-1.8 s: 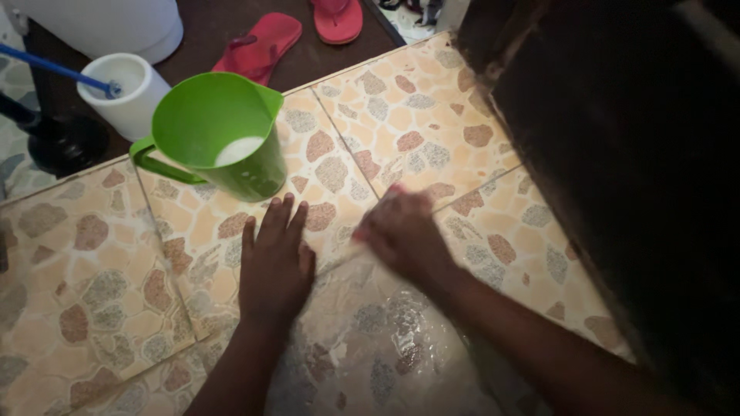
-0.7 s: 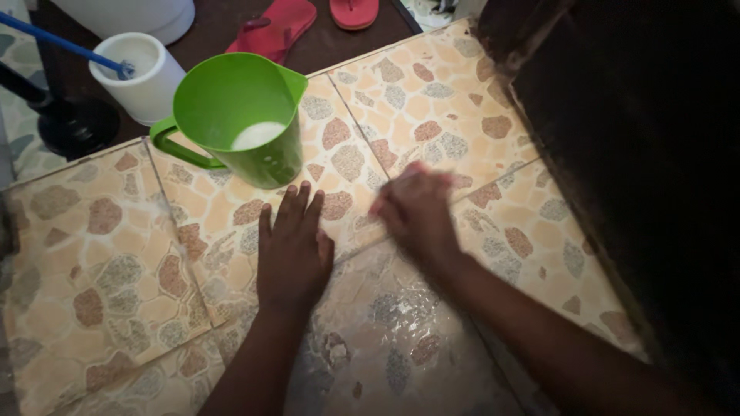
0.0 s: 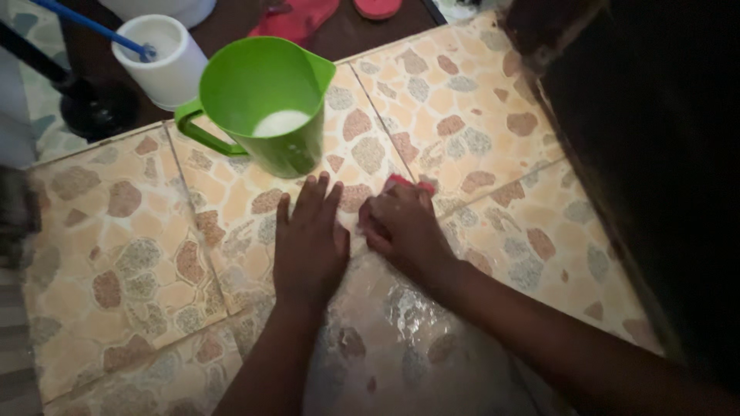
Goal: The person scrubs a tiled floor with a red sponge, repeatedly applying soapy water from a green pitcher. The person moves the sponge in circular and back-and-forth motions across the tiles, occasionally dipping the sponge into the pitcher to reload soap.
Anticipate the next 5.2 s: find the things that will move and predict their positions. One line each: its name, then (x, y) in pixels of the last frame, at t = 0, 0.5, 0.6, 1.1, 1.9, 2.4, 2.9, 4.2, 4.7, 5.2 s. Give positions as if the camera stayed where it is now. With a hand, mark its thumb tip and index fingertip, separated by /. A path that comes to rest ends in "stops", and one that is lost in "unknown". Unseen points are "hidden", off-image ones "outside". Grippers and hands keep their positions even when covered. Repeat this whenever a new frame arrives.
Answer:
red sponge: (399, 198) (411, 185) (402, 199) (409, 193) (417, 248) (410, 233) (413, 258) (405, 215) (388, 240) (413, 228)
left hand: (340, 225)/(338, 185) (338, 229)/(335, 187) (340, 226)/(336, 186) (337, 228)/(334, 187) (339, 225)/(335, 185) (338, 224)/(334, 185) (341, 223)/(338, 182) (335, 225)/(340, 185) (344, 225)/(346, 188) (376, 211)/(370, 177)
right hand: (370, 221)/(373, 214) (370, 212)/(379, 212) (371, 221)/(380, 221) (369, 209)/(377, 206) (367, 220)/(378, 232) (376, 213)/(382, 221) (373, 224)/(383, 232) (390, 223)/(393, 199) (378, 254)/(362, 229) (411, 233)/(380, 230)

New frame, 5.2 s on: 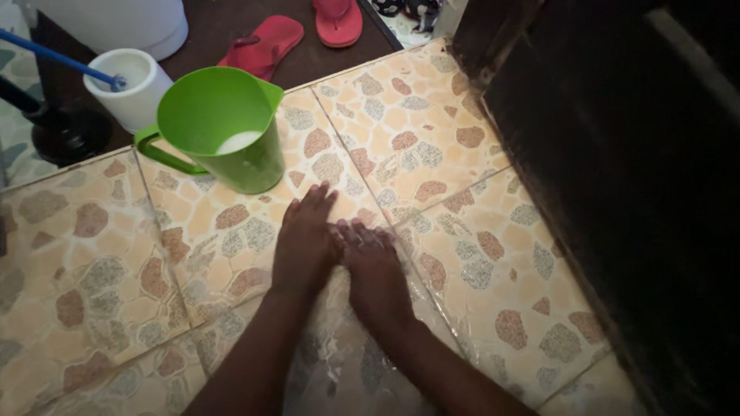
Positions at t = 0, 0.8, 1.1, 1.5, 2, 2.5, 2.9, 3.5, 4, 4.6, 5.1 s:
red sponge: (365, 240) (464, 190) (410, 212) (416, 205) (418, 201) (418, 214) (454, 193) (422, 164) (424, 137) (408, 147) (388, 175)
left hand: (336, 227)/(331, 196) (371, 214)/(359, 175) (369, 211)/(365, 174) (369, 211)/(362, 171) (369, 213)/(364, 175) (373, 228)/(366, 176) (373, 241)/(367, 173) (383, 243)/(350, 160) (382, 236)/(355, 152) (373, 232)/(352, 181) (220, 294)/(228, 271)
right hand: (363, 245)/(335, 243) (456, 191)/(456, 201) (390, 224)/(393, 227) (387, 226)/(391, 222) (406, 208)/(408, 214) (378, 236)/(387, 233) (428, 191)/(428, 195) (412, 177)/(403, 167) (426, 134)/(405, 149) (394, 162)/(402, 129) (363, 186)/(359, 179)

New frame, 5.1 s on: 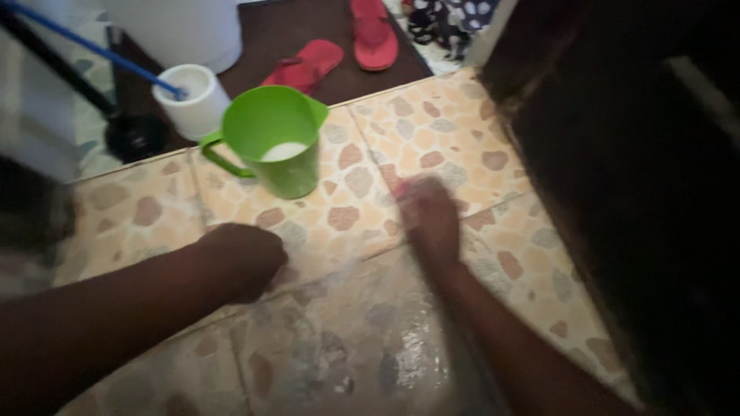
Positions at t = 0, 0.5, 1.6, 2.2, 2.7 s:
red sponge: (422, 191) (344, 253) (374, 225) (365, 240) (372, 224)
left hand: (260, 285)/(268, 266) (317, 269)/(298, 225) (326, 250)/(308, 213) stops
right hand: (399, 198)/(395, 192) (334, 264)/(327, 256) (351, 227)/(359, 247) (344, 232)/(339, 233) (359, 238)/(353, 241)

